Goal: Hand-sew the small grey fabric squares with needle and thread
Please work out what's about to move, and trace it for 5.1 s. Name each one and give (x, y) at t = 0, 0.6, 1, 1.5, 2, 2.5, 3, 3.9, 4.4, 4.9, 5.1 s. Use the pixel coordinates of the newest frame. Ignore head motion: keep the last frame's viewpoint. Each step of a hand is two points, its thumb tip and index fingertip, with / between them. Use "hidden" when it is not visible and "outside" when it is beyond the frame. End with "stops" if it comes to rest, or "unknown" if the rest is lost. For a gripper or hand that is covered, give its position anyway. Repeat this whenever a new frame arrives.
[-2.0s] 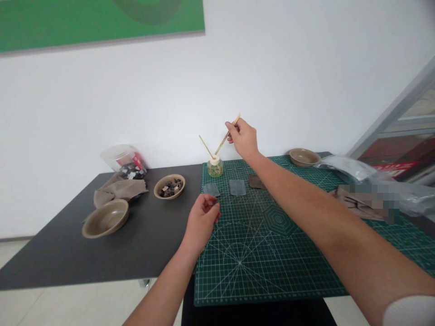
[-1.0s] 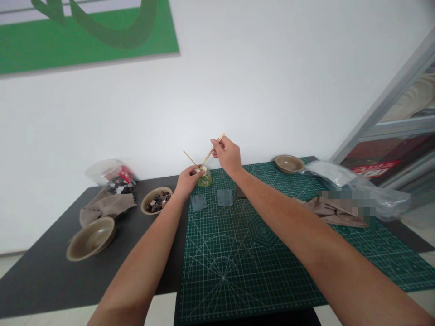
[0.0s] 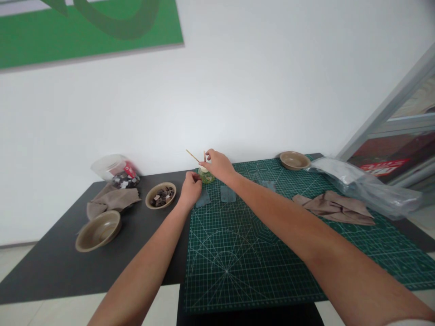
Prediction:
tan bowl full of small dark pieces: (161, 197) (161, 197) (161, 197) (166, 194) (164, 192) (166, 192) (167, 192) (183, 195) stops
nearly empty tan bowl: (294, 160) (294, 160) (294, 160) (294, 160) (294, 160) (295, 159) (292, 157) (283, 173) (286, 177) (290, 179) (290, 179)
left hand: (199, 181)/(198, 176) (239, 215)/(244, 199) (202, 205)/(201, 201) (165, 199)/(169, 193) (166, 191)/(166, 187) (170, 192)/(166, 187) (169, 193)/(168, 187) (185, 198)/(188, 193) (186, 197)/(188, 193) unknown
right hand: (200, 163)/(205, 158) (235, 213)/(235, 206) (293, 172)/(292, 165) (298, 183)/(295, 178) (304, 178)/(301, 174) (305, 163)/(303, 158) (287, 161)/(288, 162) (279, 178)/(277, 179) (279, 179)/(281, 182) (261, 186)/(257, 179) (252, 190)/(248, 184)

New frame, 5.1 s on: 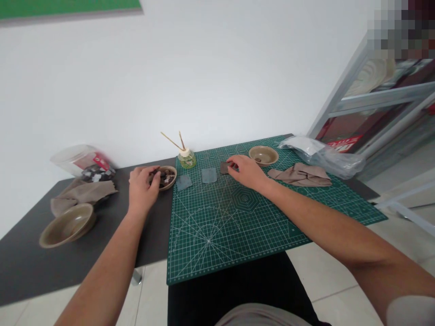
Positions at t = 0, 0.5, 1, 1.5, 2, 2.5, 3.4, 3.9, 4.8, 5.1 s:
small grey fabric square: hidden hidden hidden hidden hidden hidden (247, 168) (246, 168) (225, 179) (222, 181)
small dark button-like piece: hidden (222, 194) (219, 186) (219, 185) (219, 187) (219, 188) (220, 188) (218, 188) (217, 180) (217, 181)
left hand: (160, 174)/(160, 169) (225, 198)/(225, 193) (227, 190)/(222, 185) (227, 190)/(223, 186) (226, 192)/(222, 188) (225, 193)/(223, 188) (226, 195)/(223, 191) (225, 195)/(222, 190) (221, 186)/(216, 182) (223, 186)/(216, 184)
right hand: (229, 168)/(226, 163) (222, 172)/(222, 165) (227, 174)/(226, 171) (227, 173)/(236, 162) (237, 170)/(239, 162) (238, 172)/(236, 163) (239, 172)/(241, 163) (242, 171)/(242, 163) (225, 181)/(223, 181) (226, 184)/(221, 181)

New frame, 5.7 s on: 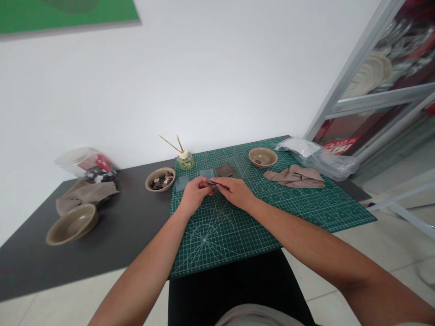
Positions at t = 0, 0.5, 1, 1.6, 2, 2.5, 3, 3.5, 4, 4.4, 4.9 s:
right hand: (219, 186)/(208, 181) (218, 188)/(208, 181) (218, 189)/(207, 181) (219, 189)/(207, 181) (220, 188)/(209, 178) (220, 186)/(211, 176) (220, 187)/(212, 177) (218, 187)/(211, 177) (219, 188)/(210, 177) (219, 186)/(212, 177) (222, 183)/(214, 172)

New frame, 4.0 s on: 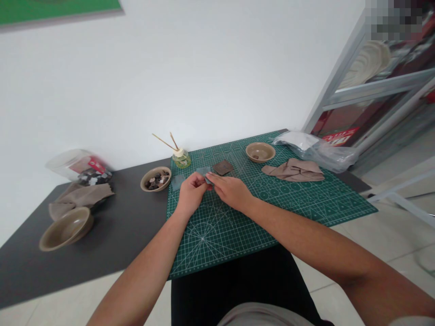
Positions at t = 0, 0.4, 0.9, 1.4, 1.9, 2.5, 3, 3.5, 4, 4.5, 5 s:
left hand: (211, 184)/(205, 185) (212, 180)/(205, 182) (212, 180)/(206, 175) (211, 183)/(208, 181) (211, 183)/(208, 182) (211, 183)/(206, 182) (211, 184)/(203, 184) (211, 184)/(204, 184) (211, 183)/(203, 183) (213, 180)/(204, 181) (210, 180)/(202, 179)

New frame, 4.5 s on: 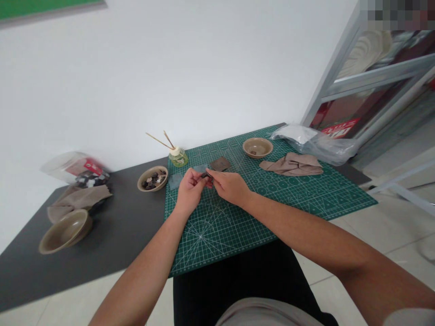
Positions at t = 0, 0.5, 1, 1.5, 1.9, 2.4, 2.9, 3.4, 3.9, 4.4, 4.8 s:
small grey fabric square: (209, 175) (209, 173) (207, 173) (208, 176) (209, 174) (211, 173) (218, 169) (215, 172) stops
left hand: (209, 178)/(201, 180) (206, 178)/(198, 178) (209, 179)/(202, 177) (209, 180)/(204, 180) (210, 178)/(202, 179) (206, 176)/(199, 176) (213, 180)/(206, 177) (213, 180)/(210, 176) stops
right hand: (214, 180)/(205, 170) (216, 178)/(206, 167) (214, 179)/(204, 168) (213, 181)/(204, 171) (214, 180)/(205, 170) (216, 177)/(208, 168) (219, 170)/(214, 167) (215, 175)/(212, 174) (214, 178)/(213, 176) stops

